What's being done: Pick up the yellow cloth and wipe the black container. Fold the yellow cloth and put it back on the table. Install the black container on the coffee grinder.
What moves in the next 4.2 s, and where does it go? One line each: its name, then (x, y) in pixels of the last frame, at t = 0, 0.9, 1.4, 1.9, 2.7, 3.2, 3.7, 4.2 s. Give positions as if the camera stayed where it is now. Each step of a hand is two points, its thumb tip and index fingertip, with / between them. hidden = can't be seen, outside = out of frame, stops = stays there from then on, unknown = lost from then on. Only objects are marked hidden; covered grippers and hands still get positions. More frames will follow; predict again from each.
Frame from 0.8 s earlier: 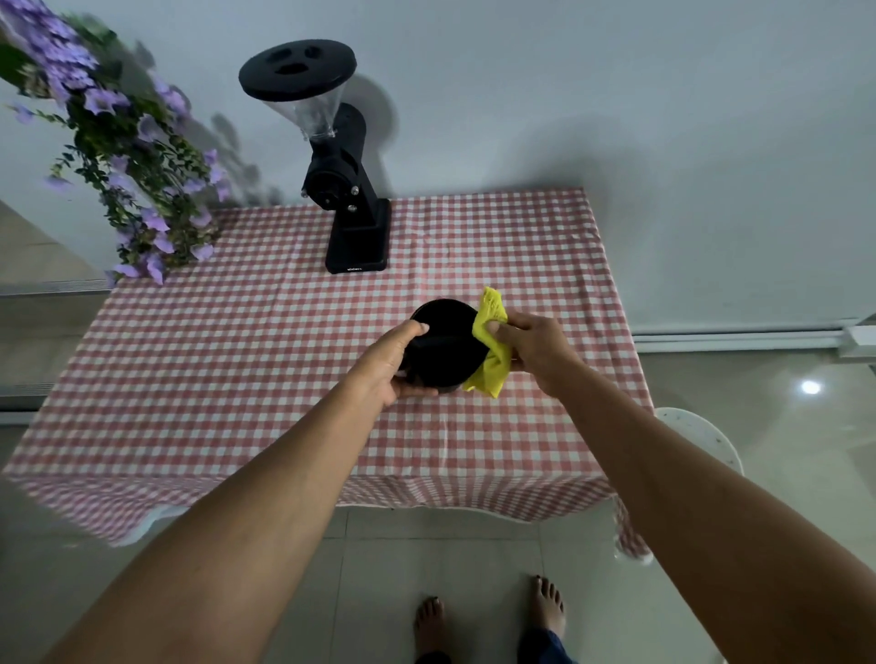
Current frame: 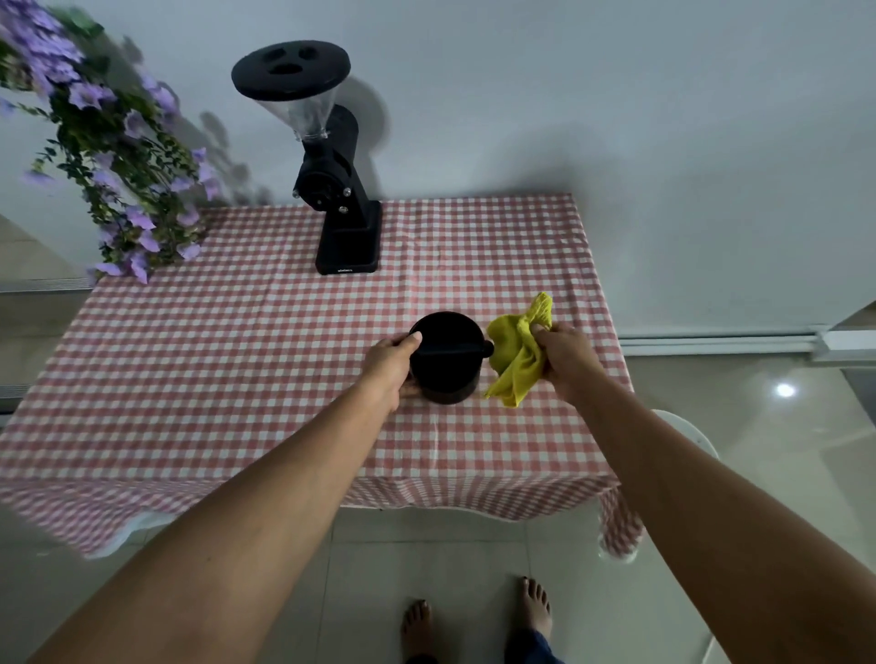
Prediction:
yellow cloth: (517, 352) (604, 351) (599, 402) (582, 424) (565, 432) stops
round black container: (446, 356) (457, 358) (457, 358) (457, 358) (457, 358) (457, 358) (430, 339) (336, 282)
left hand: (421, 335)/(414, 338) (589, 340)/(571, 330) (590, 364)/(574, 357) (552, 390)/(550, 372) (552, 340)/(561, 332) (430, 319)/(416, 302) (394, 329)/(395, 325) (310, 275)/(312, 269)
right hand: (531, 330)/(525, 332) (644, 338)/(639, 324) (656, 368)/(643, 368) (631, 389)/(625, 383) (627, 354)/(619, 342) (508, 315)/(507, 315) (466, 320)/(458, 314) (374, 269)/(372, 263)

